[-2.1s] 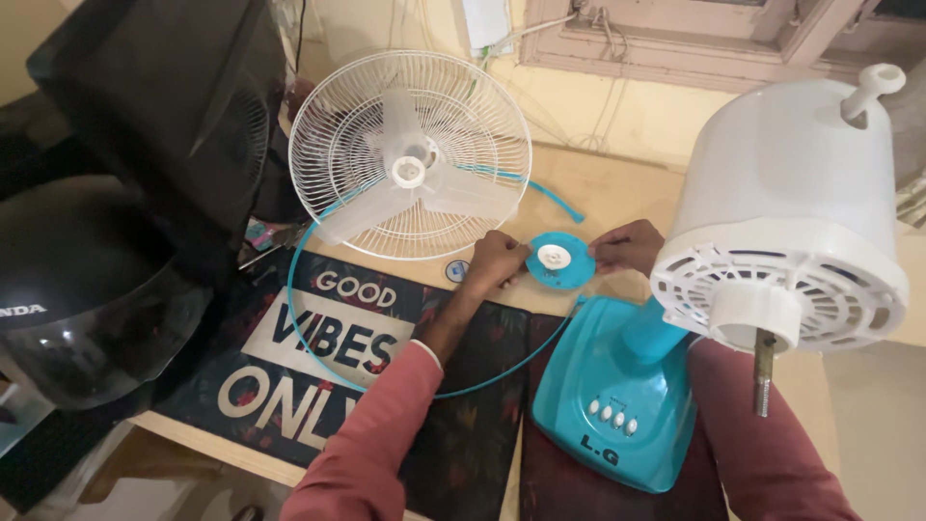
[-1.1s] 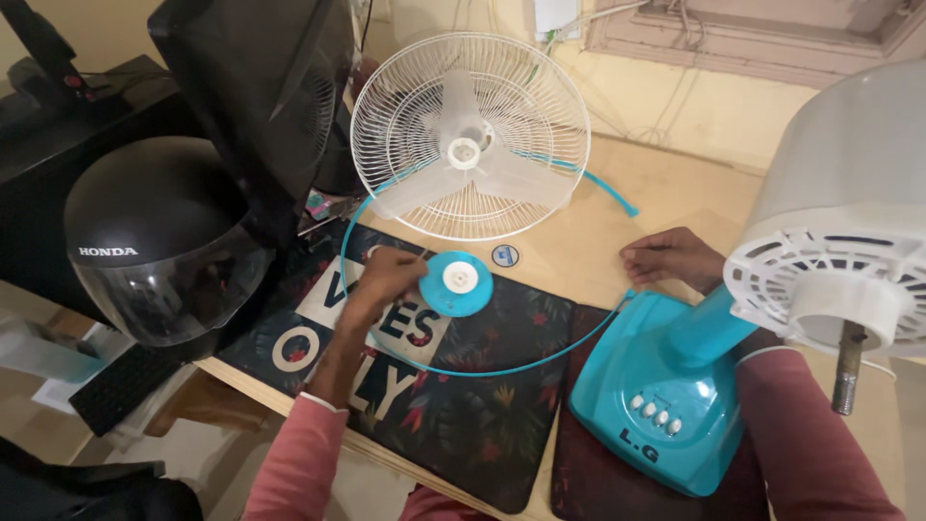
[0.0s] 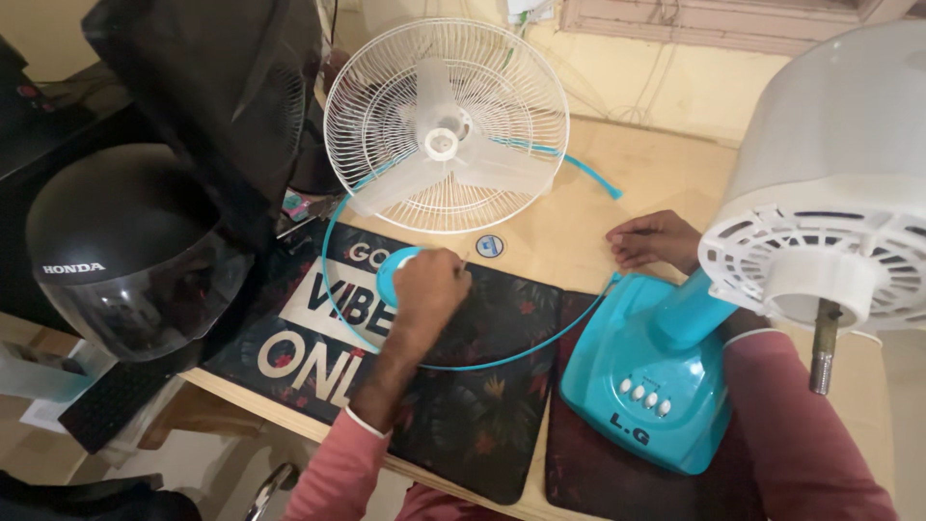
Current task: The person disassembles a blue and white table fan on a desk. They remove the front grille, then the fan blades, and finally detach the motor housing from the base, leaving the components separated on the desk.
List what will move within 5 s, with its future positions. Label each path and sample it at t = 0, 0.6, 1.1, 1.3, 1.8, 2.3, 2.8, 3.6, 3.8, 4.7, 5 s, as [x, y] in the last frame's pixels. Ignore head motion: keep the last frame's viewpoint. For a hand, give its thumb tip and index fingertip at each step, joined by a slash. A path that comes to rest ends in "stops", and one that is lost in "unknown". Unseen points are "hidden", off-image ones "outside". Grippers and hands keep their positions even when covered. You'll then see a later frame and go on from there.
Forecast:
blue and white fan body: [694, 307] [694, 307] [694, 307] [694, 307] [705, 288] [695, 180] [675, 157] [667, 167] [665, 166] stops
thin blue grille ring: [326, 253] [323, 252] [308, 261] [303, 264] [313, 255] stops
left hand: [464, 273]/[457, 272] [557, 355]/[550, 333] [504, 324]/[507, 306] [485, 338]/[489, 310] [504, 340]/[500, 327] [510, 339]/[502, 329] [524, 336]/[508, 320] [605, 232]/[591, 208] [606, 220]/[589, 199] [593, 220]/[569, 205] [594, 226]/[570, 204]
right hand: [619, 240]/[612, 240] [710, 221]/[675, 212] [737, 249]/[707, 240] [750, 280]/[760, 256] [661, 283]/[682, 278] [657, 194]/[678, 166] [640, 159]/[668, 141] [624, 210]/[693, 164] [625, 210]/[693, 166] [642, 219]/[682, 174] [642, 217]/[678, 173]

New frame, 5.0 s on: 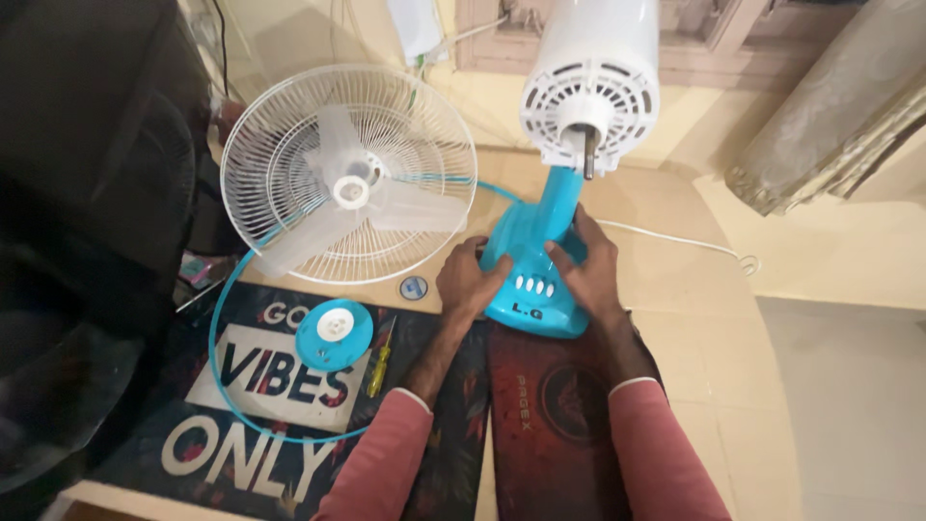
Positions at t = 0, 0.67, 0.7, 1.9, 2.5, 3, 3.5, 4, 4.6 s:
left hand: [508, 259]/[484, 240] [508, 261]/[485, 243] [509, 260]/[485, 243] [505, 260]/[482, 242] [515, 247]/[497, 218] [578, 179]/[527, 123] [563, 167]/[536, 117] [561, 174]/[539, 131] [493, 276]/[494, 266]

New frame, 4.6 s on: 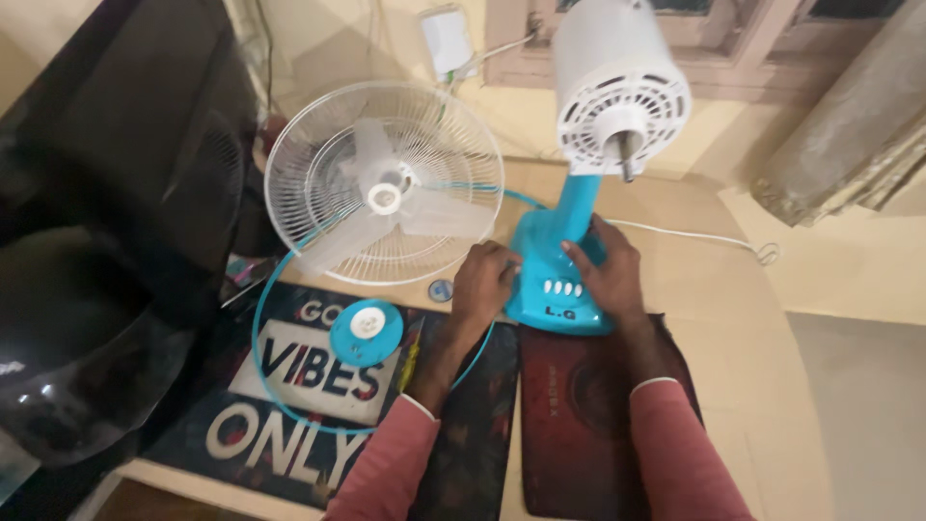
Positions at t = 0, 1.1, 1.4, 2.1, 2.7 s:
yellow-handled screwdriver: [411, 355] [486, 309] [517, 271] hidden hidden
left hand: [516, 271]/[518, 261] [482, 258]/[483, 255] [531, 186]/[548, 177] [567, 143]/[551, 131] [564, 133]/[557, 120]
right hand: [564, 246]/[590, 215] [567, 248]/[592, 215] [570, 250]/[608, 198] [600, 186]/[649, 143] [649, 140]/[685, 100]

